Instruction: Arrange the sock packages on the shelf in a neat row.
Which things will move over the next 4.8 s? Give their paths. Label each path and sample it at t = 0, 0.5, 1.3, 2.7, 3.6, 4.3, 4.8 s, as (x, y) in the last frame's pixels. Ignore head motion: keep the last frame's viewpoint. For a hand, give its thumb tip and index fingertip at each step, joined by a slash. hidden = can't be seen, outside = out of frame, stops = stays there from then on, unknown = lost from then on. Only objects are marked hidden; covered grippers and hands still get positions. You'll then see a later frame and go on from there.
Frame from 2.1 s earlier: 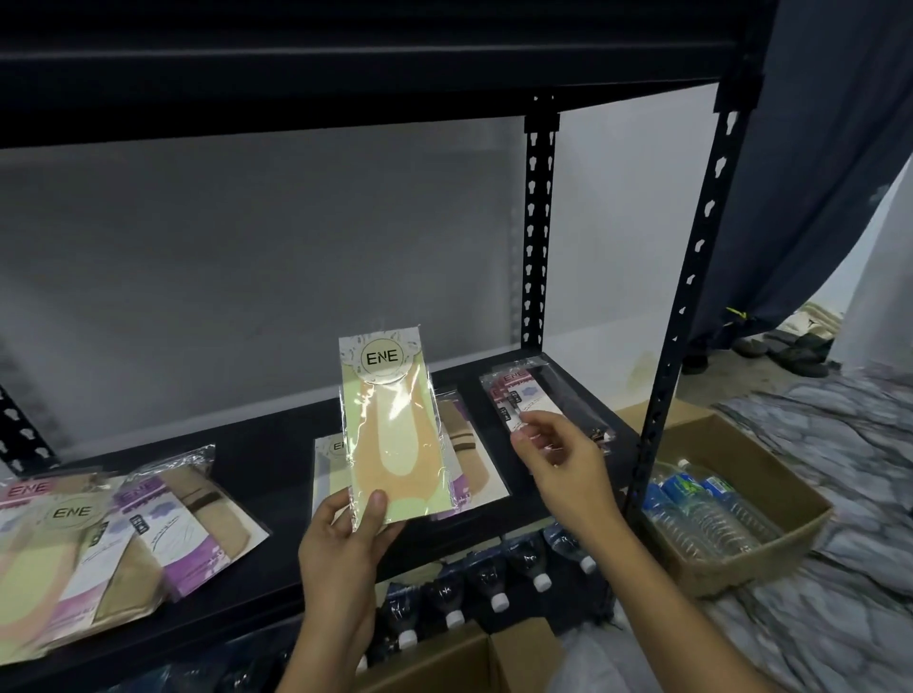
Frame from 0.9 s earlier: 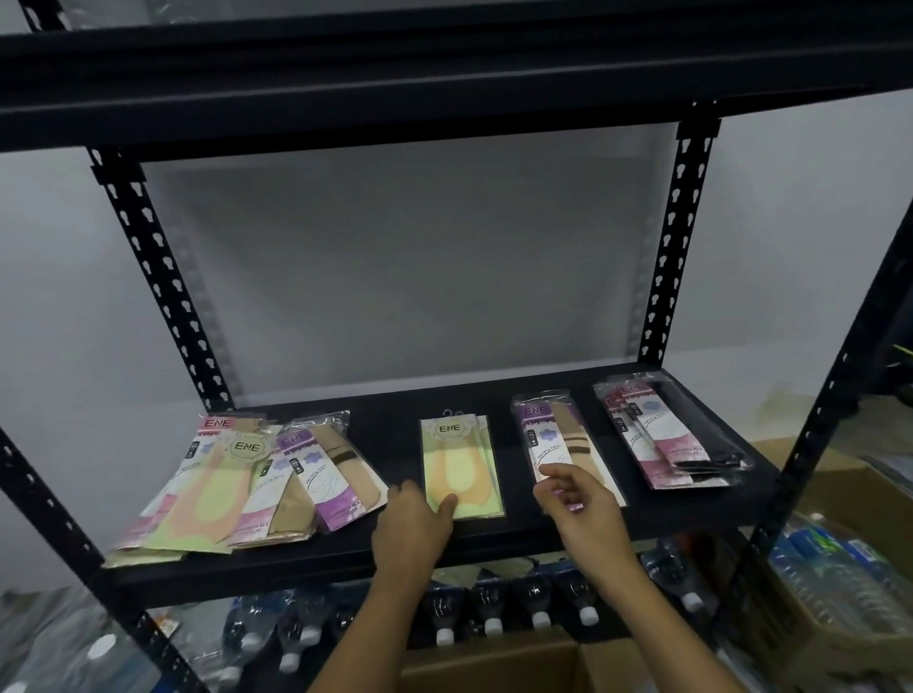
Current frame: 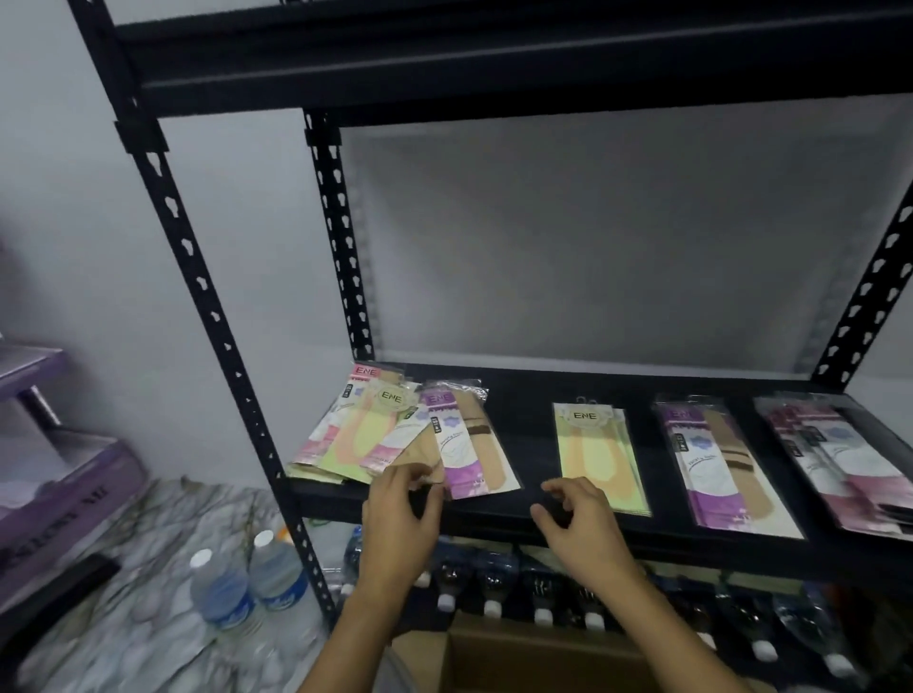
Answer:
purple pack of beige stockings: (468, 440) (468, 440) (463, 438) (568, 397) (671, 418) (721, 458) (716, 463)
pink pack of beige stockings: (411, 443) (411, 443) (403, 440) (452, 392) (545, 401) (541, 426) (547, 438)
left hand: (438, 483)/(429, 470) (383, 452)/(364, 435) (399, 460)/(369, 445) (438, 463)/(413, 434) (529, 471)/(508, 444) (532, 482)/(503, 457) (533, 499)/(517, 473)
right hand: (532, 504)/(538, 483) (482, 467)/(505, 459) (471, 462)/(487, 454) (597, 470)/(613, 443) (707, 485)/(723, 465) (753, 488)/(770, 482) (760, 506)/(773, 497)

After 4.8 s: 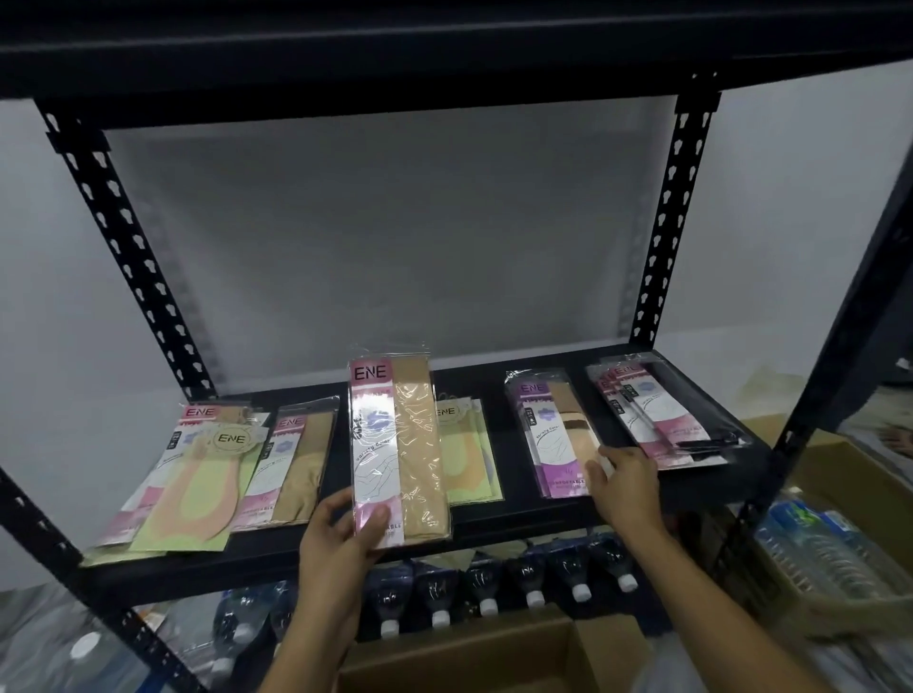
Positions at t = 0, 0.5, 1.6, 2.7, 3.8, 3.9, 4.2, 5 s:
pink pack of beige stockings: (398, 447) (363, 433) (379, 456) (368, 465) stops
pink pack of beige stockings: (288, 466) (288, 466) (288, 466) (288, 466) (288, 466) (288, 466) (284, 466) (312, 420)
green pack of peach liner socks: (201, 486) (201, 486) (201, 486) (201, 486) (201, 486) (201, 486) (203, 490) (191, 463)
left hand: (385, 516)/(365, 493) (349, 498)/(324, 475) (364, 488)/(340, 479) (316, 480)/(299, 468) (167, 529)/(129, 516) (171, 527)/(128, 517) (179, 532)/(140, 524) (173, 546)/(148, 534)
right hand: (593, 466)/(603, 454) (595, 467)/(604, 455) (595, 466)/(603, 454) (538, 457)/(545, 440) (288, 497)/(309, 484) (289, 490)/(316, 485) (292, 499)/(314, 491) (342, 488)/(354, 446)

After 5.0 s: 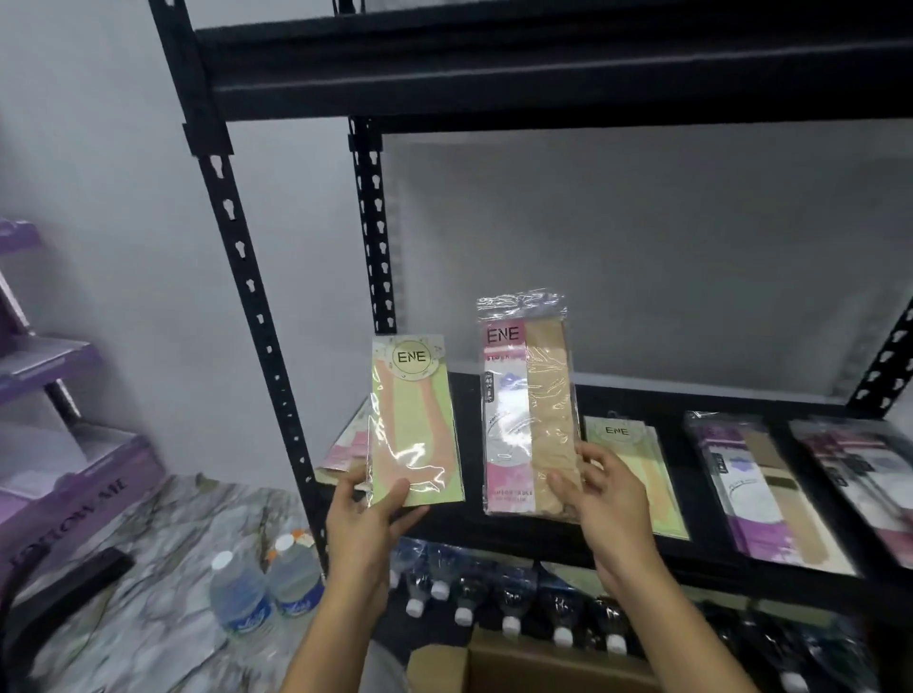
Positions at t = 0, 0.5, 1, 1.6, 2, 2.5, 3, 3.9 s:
pink pack of beige stockings: (529, 409) (656, 420) (679, 431) (641, 431) (575, 435) (553, 453) stops
green pack of peach liner socks: (414, 420) (536, 418) (533, 415) (505, 419) (446, 431) (440, 451) (450, 446) (647, 437)
left hand: (403, 487)/(383, 470) (522, 495)/(499, 477) (520, 490)/(497, 470) (492, 494)/(469, 474) (434, 500)/(411, 480) (430, 506)/(413, 493) (439, 504)/(421, 488) (600, 504)/(577, 479)
right hand: (548, 480)/(566, 444) (685, 507)/(704, 472) (708, 517)/(733, 480) (673, 512)/(690, 476) (596, 496)/(617, 467) (575, 481)/(592, 466) (577, 469)/(585, 455) (689, 480)/(698, 471)

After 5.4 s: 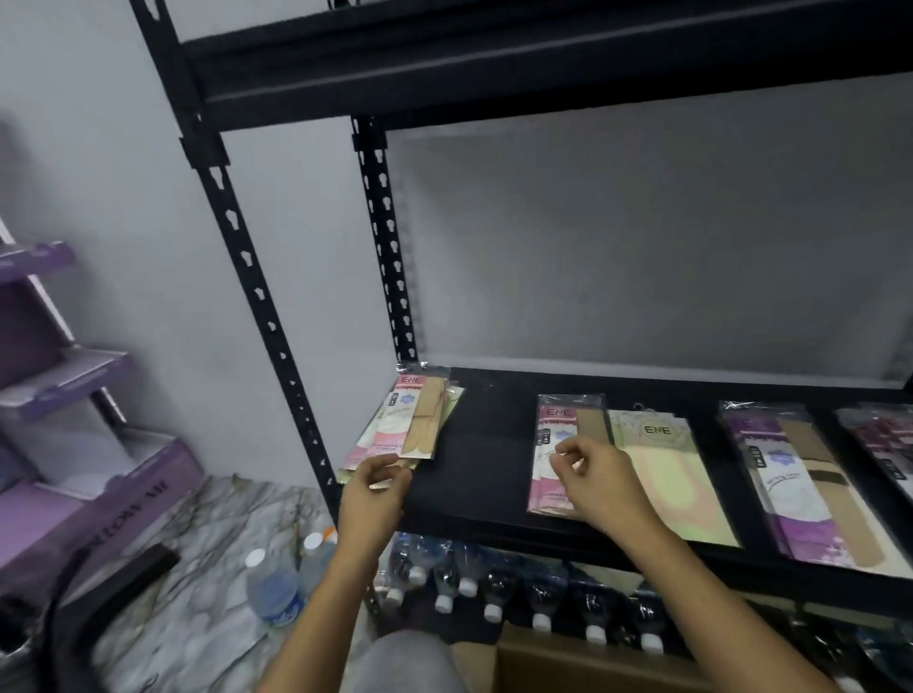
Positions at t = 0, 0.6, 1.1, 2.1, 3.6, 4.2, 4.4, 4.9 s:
pink pack of beige stockings: (409, 414) (409, 414) (415, 415) (461, 433) (646, 407) (573, 453) (573, 453) (593, 456)
pink pack of beige stockings: (374, 439) (374, 439) (374, 439) (406, 456) (515, 406) (464, 423) (467, 428) (485, 421)
left hand: (407, 469)/(400, 460) (387, 486)/(357, 453) (386, 463)/(373, 465) (391, 488)/(385, 489) (489, 484)/(482, 466) (438, 499)/(429, 483) (442, 502)/(433, 486) (460, 496)/(449, 478)
right hand: (553, 455)/(555, 453) (435, 442)/(440, 465) (440, 448)/(439, 451) (493, 456)/(490, 455) (685, 486)/(691, 472) (606, 484)/(611, 493) (607, 488)/(619, 489) (628, 468)/(636, 463)

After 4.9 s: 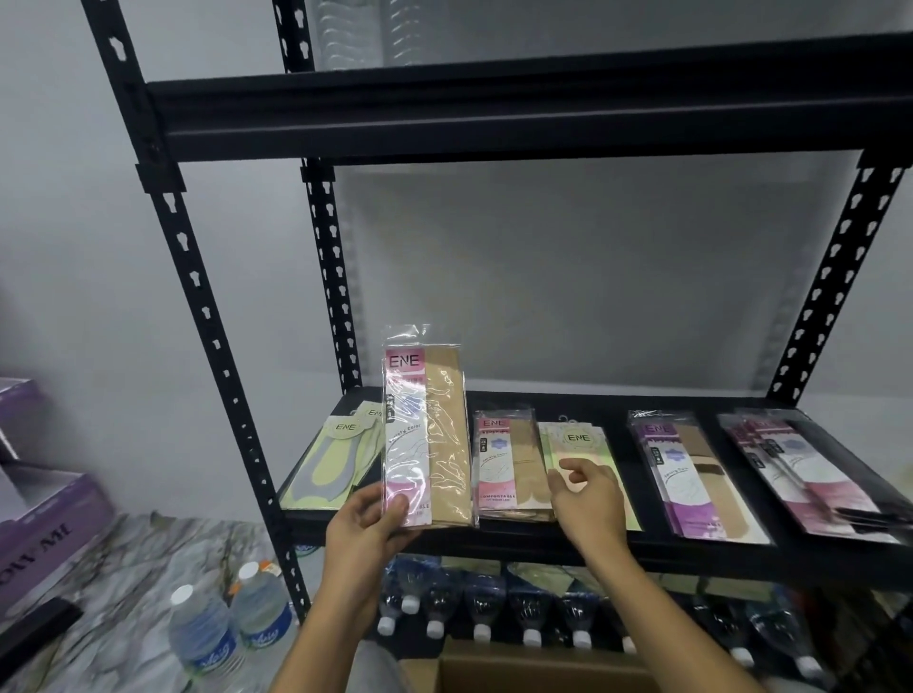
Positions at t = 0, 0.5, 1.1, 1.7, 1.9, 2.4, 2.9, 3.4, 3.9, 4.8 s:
pink pack of beige stockings: (427, 432) (485, 419) (508, 450) stops
green pack of grey liner socks: (328, 462) (328, 462) (328, 462) (328, 462) (328, 462) (328, 462) (328, 462) (341, 472) (351, 502) (325, 501)
green pack of white liner socks: (365, 436) (365, 436) (365, 436) (365, 436) (365, 436) (365, 436) (365, 436) (388, 440) (402, 477) (393, 505)
left hand: (403, 501)/(393, 486) (461, 482)/(454, 470) (489, 470)/(481, 480) (464, 467)/(451, 464) (425, 474)/(411, 466) (335, 506)/(319, 494) (312, 498)/(292, 526) (310, 519)/(292, 528) (310, 550)/(314, 549) (308, 555)/(298, 564)
right hand: (552, 468)/(559, 464) (586, 482)/(588, 474) (599, 510)/(599, 501) (576, 513)/(576, 502) (550, 514)/(549, 505) (435, 512)/(436, 504) (374, 466)/(382, 467) (369, 484)/(379, 472) (417, 521)/(415, 497) (420, 548)/(409, 541)

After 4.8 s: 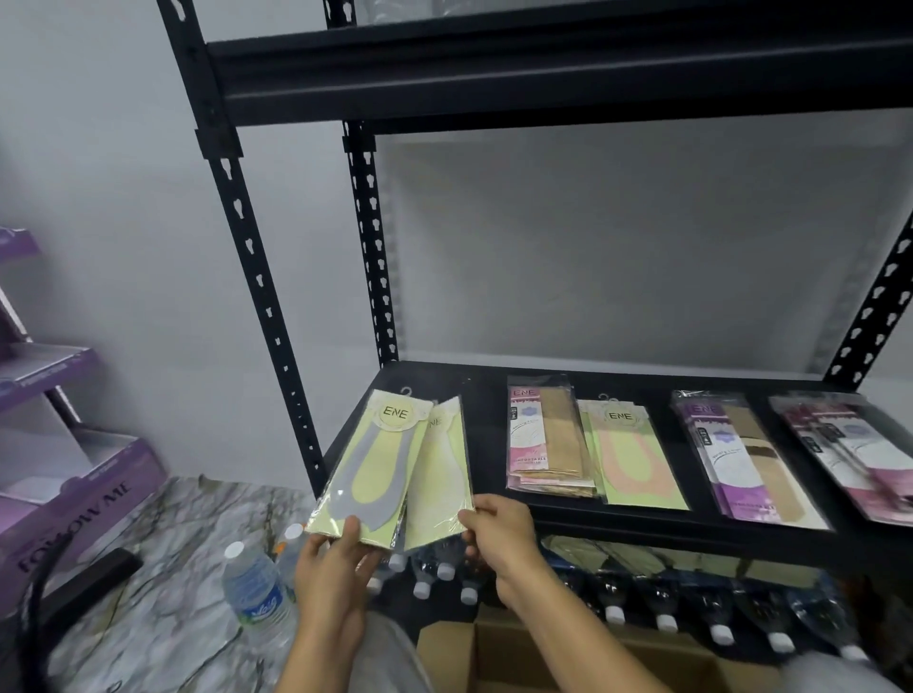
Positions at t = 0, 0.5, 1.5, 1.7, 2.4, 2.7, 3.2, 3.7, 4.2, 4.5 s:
green pack of grey liner socks: (372, 467) (405, 434) (561, 409) (565, 409) (559, 438) (579, 427) (651, 447) (659, 452) stops
green pack of white liner socks: (438, 474) (509, 416) (686, 420) (690, 421) (640, 454) (647, 455) hidden hidden hidden hidden
left hand: (357, 518)/(348, 526) (409, 504)/(401, 501) (567, 498)/(546, 478) (572, 494)/(541, 472) (562, 512)/(531, 494) (583, 495)/(531, 470) (660, 485)/(609, 465) (665, 485)/(614, 476) (655, 490)/(635, 466) (609, 475)/(594, 452)
right hand: (465, 517)/(454, 509) (542, 491)/(548, 474) (731, 515)/(732, 495) (735, 509)/(742, 492) (688, 496)/(687, 490) (695, 480)/(698, 469) (727, 493)/(723, 486) (722, 504)/(718, 494) (707, 499)/(707, 490) (675, 486)/(681, 474)

